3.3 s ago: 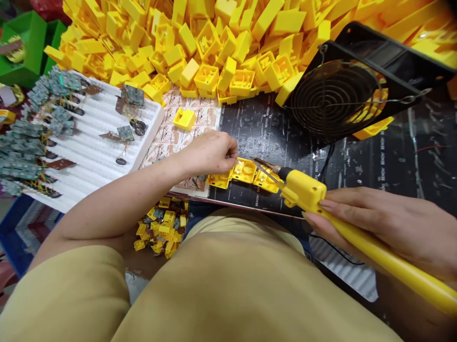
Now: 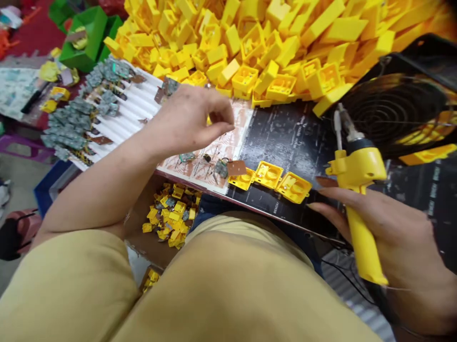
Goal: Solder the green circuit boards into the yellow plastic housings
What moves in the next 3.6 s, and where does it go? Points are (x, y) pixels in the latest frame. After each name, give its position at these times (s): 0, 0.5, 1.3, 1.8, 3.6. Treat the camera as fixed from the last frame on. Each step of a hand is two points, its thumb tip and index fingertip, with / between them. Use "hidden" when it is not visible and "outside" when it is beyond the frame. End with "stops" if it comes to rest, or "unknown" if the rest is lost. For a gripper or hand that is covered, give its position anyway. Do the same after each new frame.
yellow soldering gun: (357, 171) (328, 165) (337, 181) (322, 213) hidden
yellow plastic housing: (268, 175) (268, 175) (245, 159) (249, 155) (248, 153)
yellow plastic housing: (293, 187) (289, 184) (257, 178) stops
left hand: (225, 132)/(228, 133) (193, 156)/(193, 156) (241, 159)/(240, 161) (249, 165)/(245, 166) (247, 165)/(246, 168)
right hand: (313, 202)/(317, 193) (290, 194)/(296, 183) (292, 211)/(298, 207) (332, 239)/(337, 213) unknown

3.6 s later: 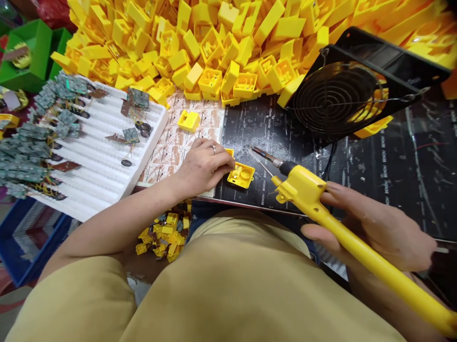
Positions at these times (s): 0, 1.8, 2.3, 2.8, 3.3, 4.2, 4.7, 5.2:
yellow soldering gun: hidden hidden hidden (352, 156) outside hidden outside (259, 98)
black fan: (350, 90) (350, 90) (350, 90) (350, 90) (349, 88) outside (341, 96) (333, 88)
yellow plastic housing: (228, 154) (222, 160) hidden hidden hidden hidden hidden hidden
yellow plastic housing: (241, 175) (240, 177) (165, 244) hidden hidden hidden hidden hidden
yellow plastic housing: (189, 121) (189, 121) (189, 121) (252, 164) (232, 148) stops
left hand: (230, 165)/(230, 168) (230, 155)/(237, 138) (170, 222)/(183, 199) (252, 152)/(252, 145) (272, 86)/(262, 92) (320, 103)/(319, 89) (235, 110)/(231, 103) (186, 109)/(192, 80)

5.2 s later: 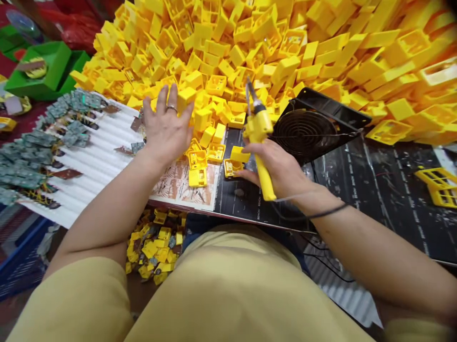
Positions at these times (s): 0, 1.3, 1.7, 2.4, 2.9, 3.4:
yellow soldering gun: (258, 129) (286, 170) (264, 169) (271, 174) (297, 153) (265, 145)
yellow plastic housing: (233, 168) (268, 191) (255, 197) (261, 202) stops
yellow plastic housing: (198, 176) (200, 185) (218, 187) (220, 194) stops
yellow plastic housing: hidden (201, 164) (201, 164) (210, 163) (252, 178) (255, 175)
yellow plastic housing: (216, 152) (216, 152) (216, 152) (216, 152) (223, 152) (226, 166)
left hand: (194, 130)/(202, 108) (213, 193)/(206, 173) (220, 190)/(219, 174) (213, 177)/(209, 159) (232, 158)/(227, 152) (211, 167)/(222, 165)
right hand: (239, 170)/(243, 152) (271, 208)/(269, 193) (246, 205)/(250, 189) (248, 213)/(248, 194) (265, 190)/(267, 173) (253, 179)/(249, 165)

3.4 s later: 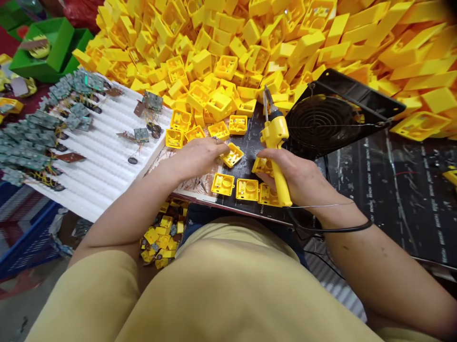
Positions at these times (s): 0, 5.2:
yellow soldering gun: (275, 134) (337, 183)
yellow plastic housing: (262, 166) (271, 170)
yellow plastic housing: (231, 155) (250, 165)
left hand: (216, 157)/(226, 156) (196, 169)/(192, 171)
right hand: (260, 170)/(256, 156) (345, 239)/(370, 176)

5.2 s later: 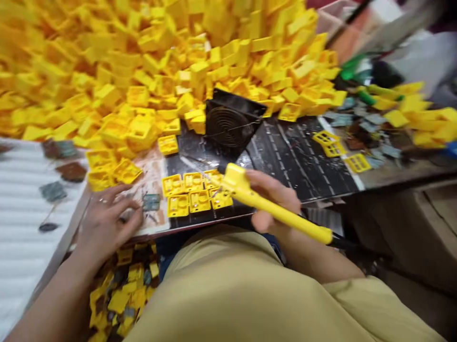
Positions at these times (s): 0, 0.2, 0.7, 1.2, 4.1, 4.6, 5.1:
yellow soldering gun: (237, 183) (287, 180) (329, 139) (352, 117) hidden hidden (180, 241)
green circuit board with wires: (151, 202) (155, 196) (154, 189) (160, 186) (157, 189) (155, 194) (151, 204)
left hand: (141, 205)/(139, 207) (143, 202)/(142, 202) (146, 203)/(149, 196) (146, 203)/(156, 185) (146, 201)/(148, 202) (149, 210)/(151, 212) (145, 219)/(146, 223)
right hand: (255, 226)/(252, 171) (297, 234)/(316, 174) unknown

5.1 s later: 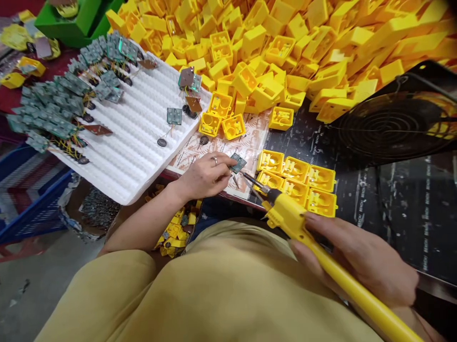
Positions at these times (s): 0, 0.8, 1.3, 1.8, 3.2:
yellow soldering gun: (288, 216) (258, 207) (300, 201) (337, 172) (331, 180)
green circuit board with wires: (238, 163) (238, 162) (238, 163) (239, 169) (273, 170)
left hand: (228, 174)/(228, 178) (229, 173)/(230, 178) (229, 172)/(229, 179) (229, 173)/(228, 174) (247, 181)/(245, 165)
right hand: (288, 236)/(300, 210) (259, 228)/(261, 224) (305, 233)/(310, 211) (300, 203)/(298, 180) (273, 195)/(261, 194)

